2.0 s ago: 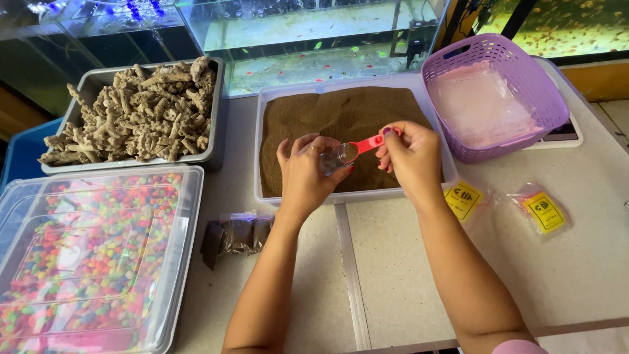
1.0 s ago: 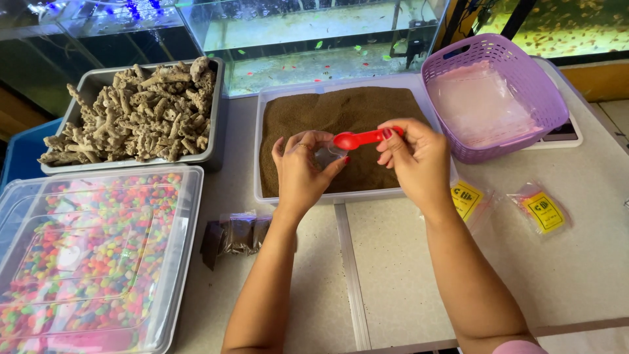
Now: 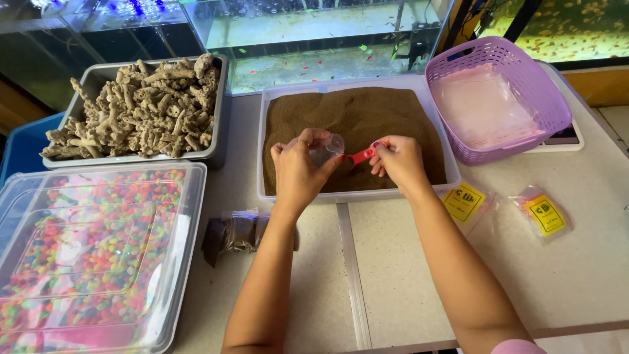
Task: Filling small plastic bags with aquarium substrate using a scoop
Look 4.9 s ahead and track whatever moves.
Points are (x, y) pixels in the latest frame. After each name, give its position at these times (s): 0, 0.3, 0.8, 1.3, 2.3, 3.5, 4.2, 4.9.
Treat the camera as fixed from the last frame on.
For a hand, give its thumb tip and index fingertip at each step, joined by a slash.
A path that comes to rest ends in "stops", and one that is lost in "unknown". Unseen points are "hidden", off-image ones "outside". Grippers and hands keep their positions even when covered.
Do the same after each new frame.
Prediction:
red plastic measuring scoop: (366, 154) (370, 148) (377, 142) (380, 136) (369, 146) (376, 137) (360, 159) (374, 142)
small clear plastic zip bag: (327, 149) (328, 150) (331, 152) (334, 155) (337, 159) (327, 150) stops
left hand: (342, 160)/(327, 139) (343, 161)/(328, 140) (345, 163)/(330, 143) (348, 166)/(334, 145) (357, 169)/(344, 147) (343, 158)/(328, 140) stops
right hand: (377, 146)/(371, 147) (388, 137)/(382, 137) (396, 132)/(391, 132) (405, 127)/(399, 125) (385, 137)/(379, 136) (394, 128)/(387, 130) (369, 151)/(363, 152) (395, 133)/(389, 133)

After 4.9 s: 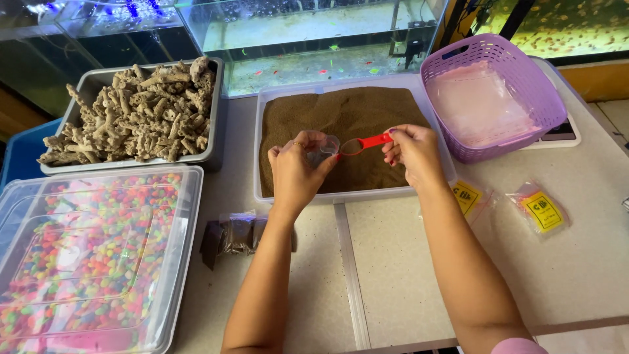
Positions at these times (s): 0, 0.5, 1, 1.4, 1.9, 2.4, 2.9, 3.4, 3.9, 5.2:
red plastic measuring scoop: (371, 142) (376, 138) (366, 146) (363, 146) (364, 140) (358, 152) (353, 173) (356, 177) stops
small clear plastic zip bag: (324, 150) (336, 161) (336, 162) (335, 159) (332, 153) (320, 145) (325, 146) (344, 152) (354, 156) (354, 159)
left hand: (340, 159)/(325, 142) (352, 166)/(341, 148) (357, 167)/(344, 147) (355, 162)/(342, 143) (352, 154)/(336, 138) (338, 144)/(320, 130) (344, 144)/(326, 131) (362, 150)/(343, 139) (346, 144)/(346, 138) (347, 147)/(347, 148)
right hand: (391, 133)/(385, 132) (399, 127)/(392, 127) (383, 137)/(376, 137) (377, 142)/(371, 141) (378, 139)/(370, 137) (365, 159)/(357, 157) (350, 182)/(353, 166) (333, 165)/(337, 147) (346, 165)/(343, 153) (359, 147)/(359, 146)

